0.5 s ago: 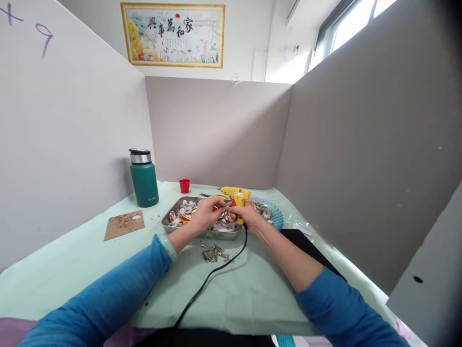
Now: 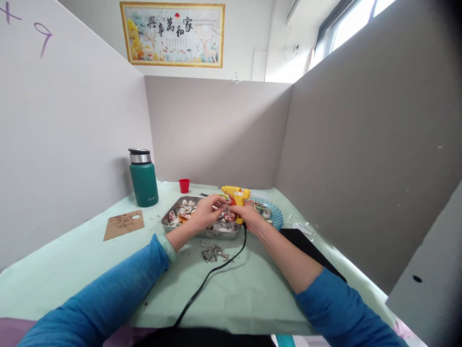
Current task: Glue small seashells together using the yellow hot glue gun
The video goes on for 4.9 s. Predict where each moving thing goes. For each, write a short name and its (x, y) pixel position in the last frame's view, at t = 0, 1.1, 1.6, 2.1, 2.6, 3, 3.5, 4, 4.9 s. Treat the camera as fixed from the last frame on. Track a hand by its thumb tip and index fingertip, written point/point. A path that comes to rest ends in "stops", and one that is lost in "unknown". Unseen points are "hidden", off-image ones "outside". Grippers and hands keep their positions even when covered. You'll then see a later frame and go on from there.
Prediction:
left hand: (228, 207)/(228, 205) (231, 213)/(227, 214) (223, 224)/(224, 224) (218, 218)/(221, 219) (226, 207)/(223, 204) (226, 205)/(226, 203) (228, 208)/(226, 204) stops
right hand: (228, 209)/(229, 208) (233, 203)/(235, 200) (232, 203)/(234, 200) (233, 203)/(235, 199) (232, 203)/(234, 200) (231, 203)/(233, 201) stops

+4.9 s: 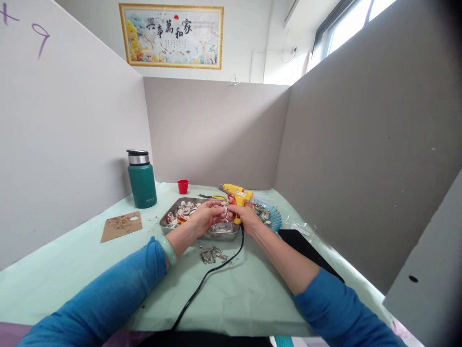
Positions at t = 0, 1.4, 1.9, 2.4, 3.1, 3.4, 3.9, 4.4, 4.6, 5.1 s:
left hand: (228, 210)/(226, 204) (226, 217)/(229, 205) (228, 215)/(226, 205) (223, 199)/(230, 205) (225, 204)/(225, 206) (225, 205)/(225, 206) (223, 203)/(224, 205) (223, 205)/(226, 206) (223, 205)/(225, 206) (224, 209)/(227, 209)

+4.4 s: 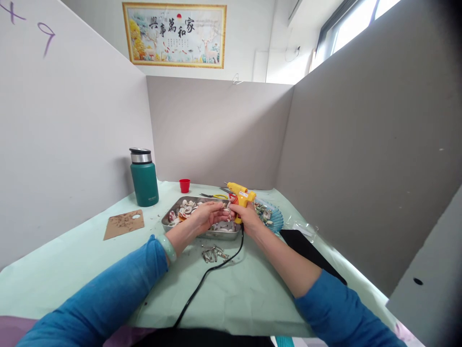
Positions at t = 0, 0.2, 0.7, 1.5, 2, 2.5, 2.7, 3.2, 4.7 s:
yellow hot glue gun: (243, 196) (243, 196) (243, 196) (243, 196) (240, 197) (238, 198) (239, 197) (235, 201) (236, 201)
small white seashell: (224, 205) (225, 205) (224, 207) (224, 207) (224, 206) (222, 207) (220, 206) (209, 198) (208, 195)
left hand: (226, 204)/(228, 206) (225, 205)/(227, 205) (226, 208)/(229, 208) (228, 208)/(225, 210) (230, 208)/(224, 209) (226, 211)/(222, 211) (224, 208)/(219, 208) (214, 201)/(211, 200) (211, 195)/(209, 195)
right hand: (229, 205)/(231, 202) (230, 205)/(232, 201) (230, 205)/(231, 201) (230, 204)/(231, 202) (228, 206)/(229, 202) (225, 208)/(227, 205) (227, 203)/(227, 204) (226, 207)/(224, 217) (225, 208)/(224, 217)

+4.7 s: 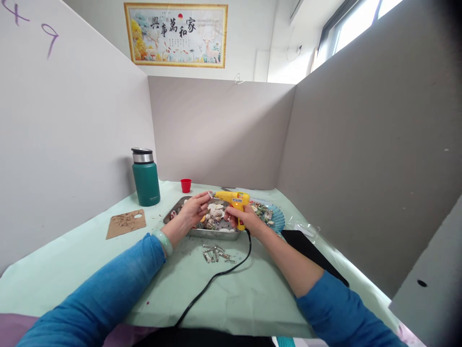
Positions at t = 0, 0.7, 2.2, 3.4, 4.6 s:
small seashell cluster: (226, 210) (227, 210) (222, 208) (209, 197) (207, 196)
small white seashell: (210, 195) (209, 194) (220, 205) hidden hidden
left hand: (213, 195)/(210, 195) (213, 195)/(210, 194) (224, 208)/(227, 204) (210, 198)/(207, 197) (210, 197)/(207, 196)
right hand: (227, 208)/(226, 217) (228, 208)/(227, 217) (225, 207)/(226, 203) (226, 209)/(225, 217) (224, 210)/(224, 218)

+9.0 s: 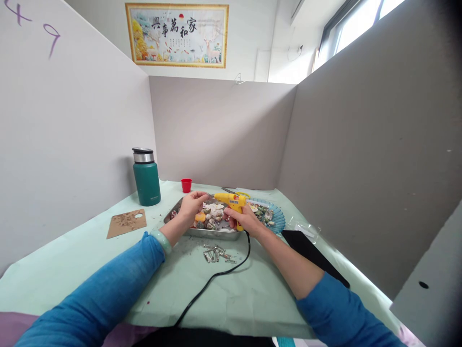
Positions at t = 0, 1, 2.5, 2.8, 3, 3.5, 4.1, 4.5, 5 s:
yellow hot glue gun: (234, 201) (234, 202) (233, 202) (219, 212) (215, 221) stops
right hand: (225, 210)/(225, 218) (225, 210)/(225, 218) (224, 209)/(224, 218) (212, 220)/(221, 216) (214, 227)/(218, 216) (204, 207)/(203, 205) (212, 194)/(213, 196) (216, 192)/(219, 191) (217, 193)/(219, 190)

